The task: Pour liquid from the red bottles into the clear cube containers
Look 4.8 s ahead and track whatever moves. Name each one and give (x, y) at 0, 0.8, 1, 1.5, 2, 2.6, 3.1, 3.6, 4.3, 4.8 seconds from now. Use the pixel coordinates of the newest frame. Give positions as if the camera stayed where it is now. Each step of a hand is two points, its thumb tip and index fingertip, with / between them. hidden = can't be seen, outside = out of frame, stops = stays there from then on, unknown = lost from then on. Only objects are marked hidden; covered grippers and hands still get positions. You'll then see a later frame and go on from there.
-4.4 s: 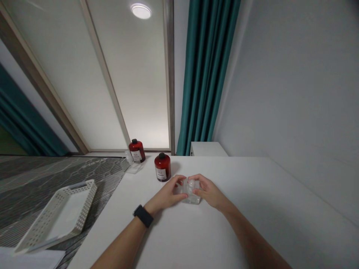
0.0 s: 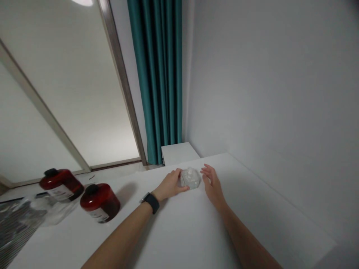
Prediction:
clear cube container: (190, 179) (196, 164) (196, 161) (198, 160) stops
left hand: (188, 189)/(185, 175) (194, 173)/(192, 160) (195, 170)/(192, 158) unknown
right hand: (202, 176)/(203, 166) (210, 172)/(211, 166) (210, 172)/(211, 166) (210, 173)/(210, 166) (207, 175)/(206, 168) (207, 173)/(204, 165) (206, 170)/(206, 159) stops

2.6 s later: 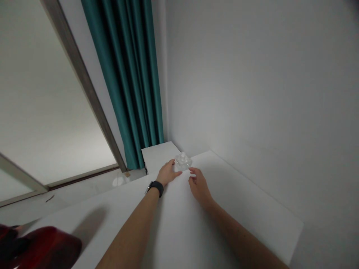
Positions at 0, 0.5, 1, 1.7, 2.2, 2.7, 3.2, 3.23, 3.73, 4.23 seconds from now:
left hand: (180, 172)/(177, 161) (181, 172)/(177, 161) (181, 172)/(177, 162) (181, 173)/(174, 157) (179, 178)/(173, 163) (173, 194)/(167, 176) (162, 221)/(157, 198) (161, 223)/(156, 201) outside outside
right hand: (192, 178)/(188, 169) (191, 174)/(190, 162) (191, 174)/(191, 162) (192, 173)/(192, 161) (193, 174)/(192, 162) (187, 190)/(184, 175) (175, 215)/(171, 199) (174, 217)/(170, 201) (131, 246)/(126, 227) (90, 268)/(92, 236)

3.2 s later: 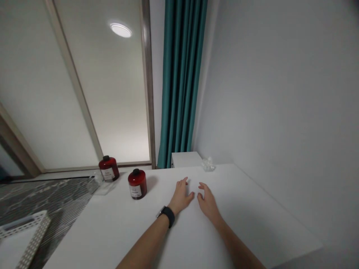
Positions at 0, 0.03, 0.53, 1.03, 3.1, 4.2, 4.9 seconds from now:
red bottle with white label: (137, 185) (137, 185) (137, 185) (137, 185) hidden (141, 168) (141, 168)
left hand: (191, 193)/(190, 178) (190, 194)/(189, 179) (158, 198)/(162, 195) (125, 200)/(130, 198) (126, 204)/(131, 200) (100, 193)/(90, 183) (100, 192)/(93, 186)
right hand: (200, 194)/(198, 183) (199, 195)/(197, 184) (173, 197)/(171, 187) (153, 199)/(155, 184) unknown

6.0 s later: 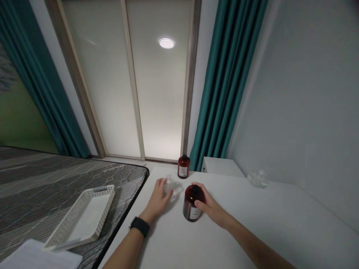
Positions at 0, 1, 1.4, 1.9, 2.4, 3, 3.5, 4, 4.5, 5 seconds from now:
red bottle with white label: (194, 204) (213, 205) (214, 209) (215, 209) (211, 215) stops
clear cube container: (172, 188) (199, 188) (204, 184) stops
black bottle cap: (195, 191) (222, 194) (216, 195) (216, 195) (215, 200) stops
left hand: (171, 189)/(170, 180) (186, 205)/(190, 188) (188, 202)/(192, 200) (207, 202)/(211, 192) (215, 200)/(218, 195) (214, 199)/(210, 201) (208, 206)/(208, 198) (211, 211)/(209, 198) (209, 212)/(206, 197) (210, 211)/(205, 198)
right hand: (195, 201)/(192, 185) (217, 203)/(217, 187) (213, 207)/(215, 189) (213, 209)/(214, 188) (206, 225)/(204, 194) (205, 226)/(203, 197) (219, 213)/(205, 197) (220, 204)/(214, 194) (217, 196)/(212, 188) (211, 198)/(210, 187)

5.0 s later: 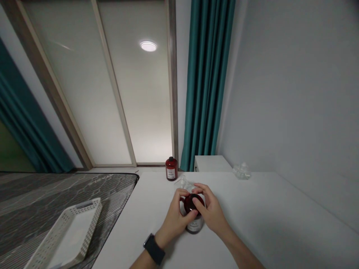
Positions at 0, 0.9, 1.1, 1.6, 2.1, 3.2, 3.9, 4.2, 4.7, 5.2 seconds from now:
black bottle cap: (194, 198) (197, 200) (197, 200) (196, 200) (196, 199) (197, 196) (204, 193) (199, 196) (209, 193) (209, 192)
right hand: (195, 197)/(193, 186) (198, 198)/(195, 187) (199, 199)/(196, 186) (199, 200)/(197, 186) (200, 198)/(197, 186) (198, 196)/(200, 192) (203, 193)/(204, 191) (200, 194)/(200, 193) (209, 188)/(209, 194) (209, 191)/(206, 185)

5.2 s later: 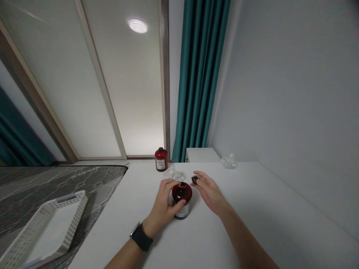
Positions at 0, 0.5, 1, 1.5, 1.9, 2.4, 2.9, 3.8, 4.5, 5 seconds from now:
red bottle with white label: (181, 200) (181, 201) (182, 201) (181, 201) (181, 197) (180, 195) (181, 195) (183, 195) (182, 194) (182, 183)
clear cube container: (174, 175) (174, 175) (174, 175) (174, 175) (174, 175) (174, 175) (174, 175) (172, 177) (164, 187) (164, 188)
left hand: (182, 198)/(180, 184) (182, 197)/(181, 184) (182, 198)/(180, 184) (182, 197)/(180, 185) (181, 195)/(178, 186) (176, 189)/(177, 187) (166, 181)/(166, 175) (172, 184)/(168, 176) (162, 195)/(162, 185) (161, 193)/(160, 186)
right hand: (197, 179)/(195, 174) (198, 184)/(199, 184) (201, 184)/(200, 181) (200, 186)/(198, 179) (196, 181)/(194, 176) (182, 195)/(183, 178) (181, 195)/(183, 179) (184, 194)/(185, 178) (184, 193)/(184, 177) (182, 181)/(184, 168)

